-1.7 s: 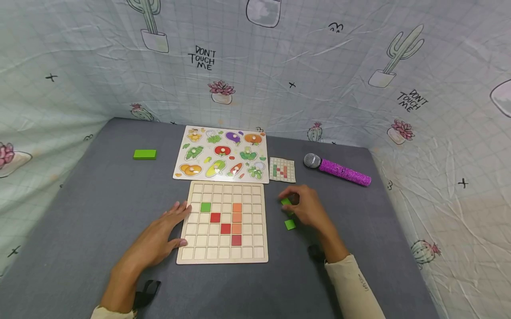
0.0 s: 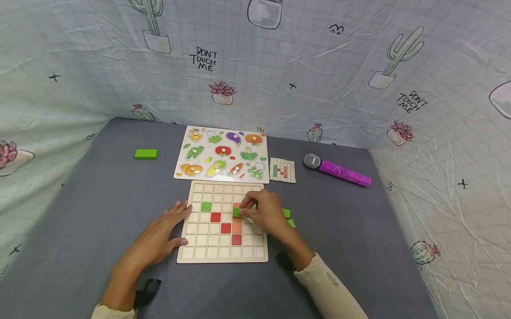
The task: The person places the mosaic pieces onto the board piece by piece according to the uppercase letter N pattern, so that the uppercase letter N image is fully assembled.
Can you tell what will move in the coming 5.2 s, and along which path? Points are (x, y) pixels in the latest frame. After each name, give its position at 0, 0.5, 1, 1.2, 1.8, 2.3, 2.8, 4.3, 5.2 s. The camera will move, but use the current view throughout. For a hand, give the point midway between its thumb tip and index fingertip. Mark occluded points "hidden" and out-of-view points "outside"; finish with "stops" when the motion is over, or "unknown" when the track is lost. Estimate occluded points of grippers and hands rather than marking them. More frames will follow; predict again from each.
green square mosaic tile: (237, 213) (215, 216) (206, 218) stops
green square mosaic tile: (287, 213) (287, 213) (287, 213) (287, 213) (287, 213) (287, 213) hidden (265, 217) (216, 227)
right hand: (238, 212) (216, 216) (206, 216) (206, 216) (208, 216) (232, 213) (262, 213) (264, 217) (216, 226)

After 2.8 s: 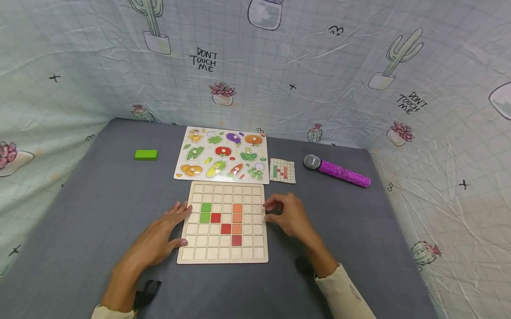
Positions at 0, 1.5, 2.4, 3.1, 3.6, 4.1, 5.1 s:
green square mosaic tile: hidden (265, 218) (216, 228) (203, 229) stops
right hand: (262, 214) (264, 218) (216, 226) (203, 228) (209, 230) (238, 228) (287, 230)

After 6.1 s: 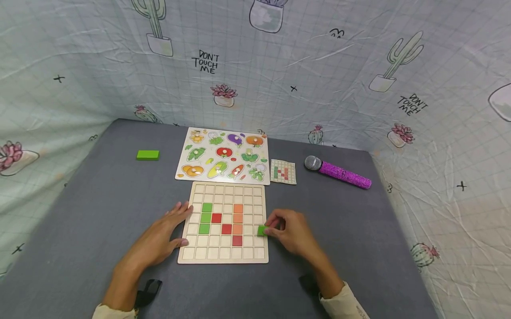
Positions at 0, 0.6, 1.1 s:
green square mosaic tile: (262, 230) (231, 240) (210, 241)
right hand: (263, 231) (233, 239) (211, 240)

